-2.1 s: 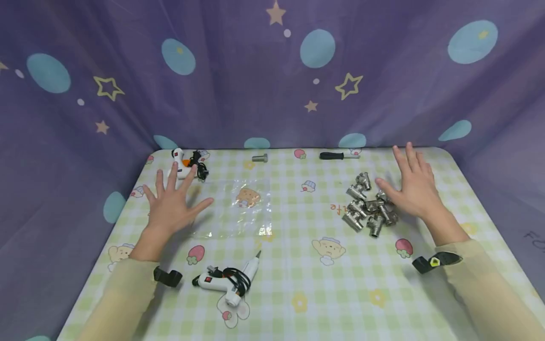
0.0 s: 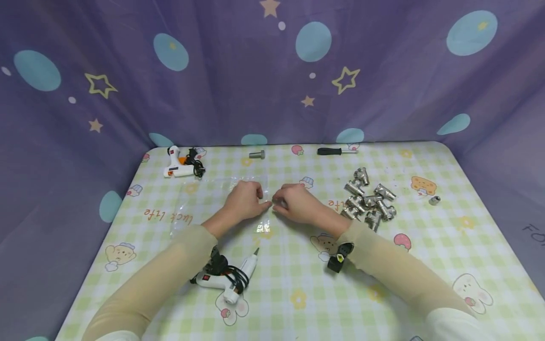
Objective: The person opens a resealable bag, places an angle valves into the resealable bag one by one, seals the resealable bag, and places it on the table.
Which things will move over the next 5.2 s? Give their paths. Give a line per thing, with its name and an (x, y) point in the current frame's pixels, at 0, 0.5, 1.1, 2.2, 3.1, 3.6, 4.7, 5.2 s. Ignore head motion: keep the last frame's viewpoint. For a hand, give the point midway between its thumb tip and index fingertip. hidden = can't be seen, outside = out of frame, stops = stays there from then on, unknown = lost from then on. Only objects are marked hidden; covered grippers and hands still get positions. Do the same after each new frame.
left hand: (260, 201) (258, 201) (256, 199) (253, 202) (255, 199) (254, 202) (250, 201) (246, 200)
right hand: (267, 204) (265, 204) (260, 202) (261, 200) (262, 197) (257, 198) (265, 200) (265, 200)

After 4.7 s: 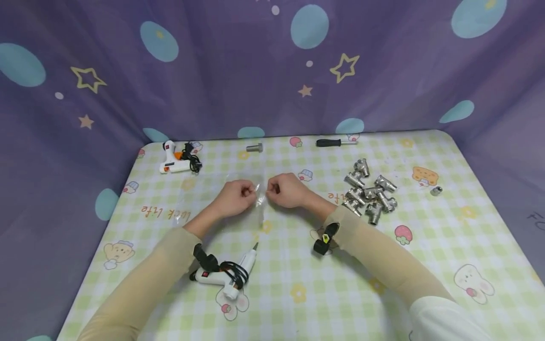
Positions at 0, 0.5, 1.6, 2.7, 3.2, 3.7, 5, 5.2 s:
clear resealable plastic bag: (221, 200) (221, 201) (224, 201) (228, 198) (231, 196) (232, 195) (236, 199) (236, 200)
left hand: (248, 196) (243, 196) (221, 196) (234, 191) (244, 188) (245, 186) (244, 192) (244, 193)
right hand: (263, 195) (263, 195) (263, 196) (265, 193) (264, 191) (249, 195) (272, 192) (288, 181)

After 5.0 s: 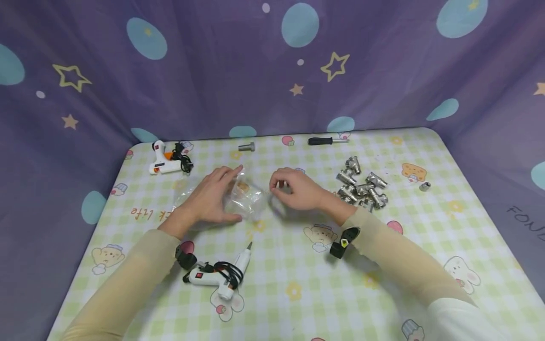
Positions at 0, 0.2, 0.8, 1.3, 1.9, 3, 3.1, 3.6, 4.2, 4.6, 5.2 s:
silver angle valve: (353, 165) (353, 165) (353, 165) (355, 161) (344, 154) (272, 171) (267, 174) (251, 183) (245, 195) stops
right hand: (266, 191) (281, 180) (342, 158) (344, 162) (333, 154) (264, 173) (260, 176) (247, 185) (248, 185) (273, 173) (321, 161)

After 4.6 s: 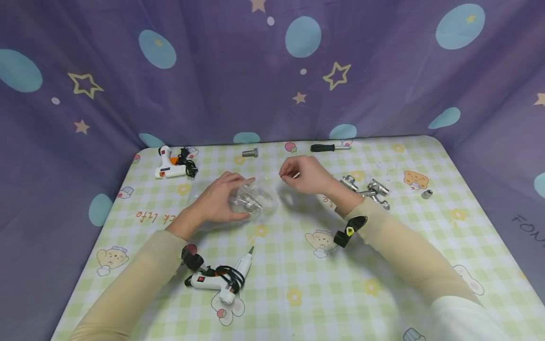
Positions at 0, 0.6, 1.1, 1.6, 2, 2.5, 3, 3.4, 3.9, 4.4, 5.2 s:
silver angle valve: (349, 183) (349, 183) (347, 183) (346, 182) (345, 179) (325, 170) (288, 180) (267, 189) (247, 197) (241, 202) (240, 202)
right hand: (276, 178) (323, 167) (337, 181) (337, 183) (336, 180) (314, 173) (279, 182) (258, 193) (242, 201) (260, 190) (334, 176)

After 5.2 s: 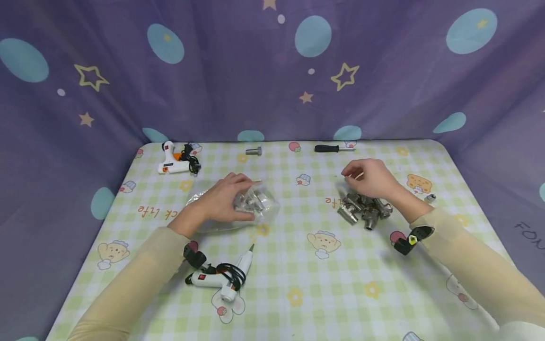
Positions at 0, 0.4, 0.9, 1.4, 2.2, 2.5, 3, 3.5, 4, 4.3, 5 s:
silver angle valve: hidden hidden (380, 188) (376, 183) (318, 182) (296, 186) (265, 196) (254, 195) (252, 203) (253, 206) (253, 207)
right hand: (338, 177) (360, 180) (368, 186) (366, 176) (306, 174) (286, 179) (259, 190) (250, 196) (252, 209) (260, 200) (317, 186)

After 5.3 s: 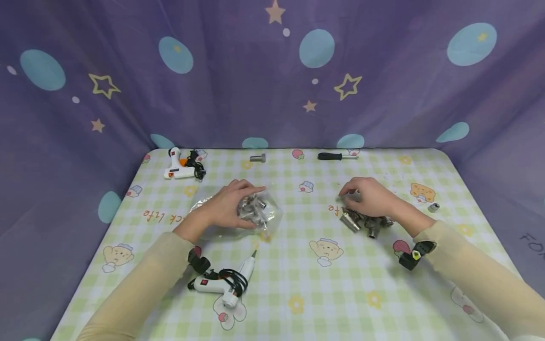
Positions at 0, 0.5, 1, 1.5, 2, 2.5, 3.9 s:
silver angle valve: (355, 209) (354, 208) (353, 207) (346, 192) (321, 184) (292, 191) (257, 204)
right hand: (336, 199) (344, 206) (344, 207) (335, 194) (310, 185) (283, 192) (260, 208)

